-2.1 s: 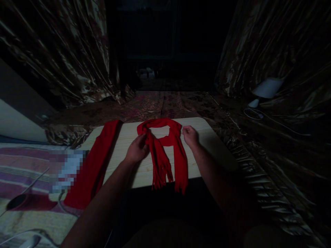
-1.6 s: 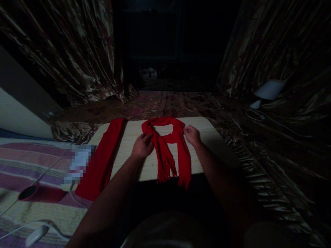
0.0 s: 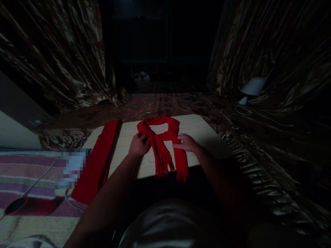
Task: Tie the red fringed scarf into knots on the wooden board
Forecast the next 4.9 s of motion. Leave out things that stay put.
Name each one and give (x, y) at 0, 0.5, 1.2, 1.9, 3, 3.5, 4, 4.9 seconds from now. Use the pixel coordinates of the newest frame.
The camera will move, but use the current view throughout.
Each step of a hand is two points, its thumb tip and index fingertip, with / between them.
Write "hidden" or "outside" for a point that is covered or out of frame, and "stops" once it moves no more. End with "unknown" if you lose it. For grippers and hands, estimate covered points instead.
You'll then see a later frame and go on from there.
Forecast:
red fringed scarf: (164, 136) (164, 136) (158, 136) (157, 137) (158, 136) (157, 137) (163, 134) (160, 123)
left hand: (148, 141)/(148, 136) (148, 141)/(149, 137) (148, 141)/(149, 137) (145, 139)/(146, 136) (147, 139)/(148, 139) (147, 139)/(147, 138) (143, 136)/(143, 136) (144, 139)/(143, 134)
right hand: (174, 146)/(178, 145) (170, 125)/(171, 126) unknown

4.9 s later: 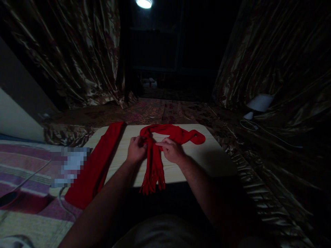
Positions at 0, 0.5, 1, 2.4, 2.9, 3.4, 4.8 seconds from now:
right hand: (164, 147)/(156, 145) (160, 161)/(149, 161) (162, 140)/(161, 138) (160, 135)/(157, 136) (183, 130)/(184, 124) (200, 125)/(207, 120) unknown

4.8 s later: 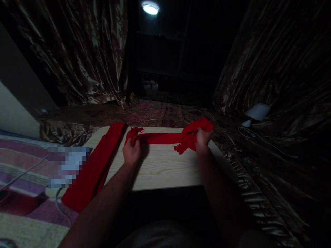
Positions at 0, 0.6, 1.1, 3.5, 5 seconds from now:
red fringed scarf: (167, 138) (165, 138) (165, 141) (160, 123) (159, 135)

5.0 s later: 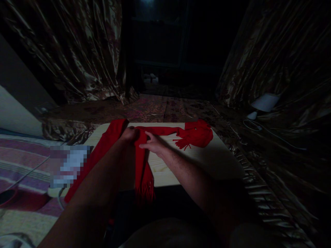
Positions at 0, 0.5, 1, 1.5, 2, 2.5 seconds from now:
red fringed scarf: (161, 130) (162, 131) (161, 131) (160, 131) (160, 131) (158, 124)
right hand: (138, 147)/(144, 132) (144, 144)/(147, 138) (151, 164)/(147, 158) (155, 170)/(154, 166) (170, 140)/(168, 140) (172, 132)/(170, 123)

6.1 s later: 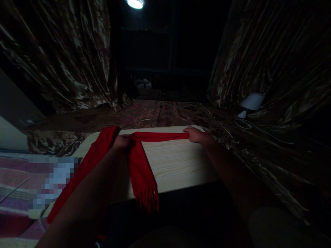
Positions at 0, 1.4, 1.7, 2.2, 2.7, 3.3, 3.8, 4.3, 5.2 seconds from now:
left hand: (131, 140)/(133, 136) (133, 141)/(134, 137) (131, 141)/(133, 137) (132, 140)/(132, 135) (132, 140)/(133, 136) (133, 139)/(132, 136) (147, 141)/(149, 135) (142, 140)/(143, 134) (142, 142)/(141, 135)
right hand: (190, 137)/(183, 132) (178, 140)/(172, 138) (195, 140)/(192, 138) (195, 131)/(194, 130) (204, 131)/(204, 130) (213, 130)/(214, 132) (206, 133)/(205, 133) (208, 135)/(209, 133) (197, 137)/(197, 137)

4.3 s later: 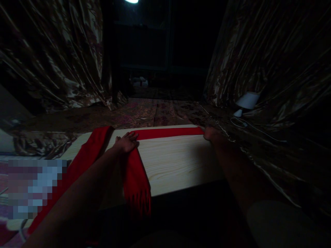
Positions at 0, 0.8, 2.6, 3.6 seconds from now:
right hand: (205, 134)/(206, 132) (194, 136)/(194, 136) (199, 132)/(198, 133) unknown

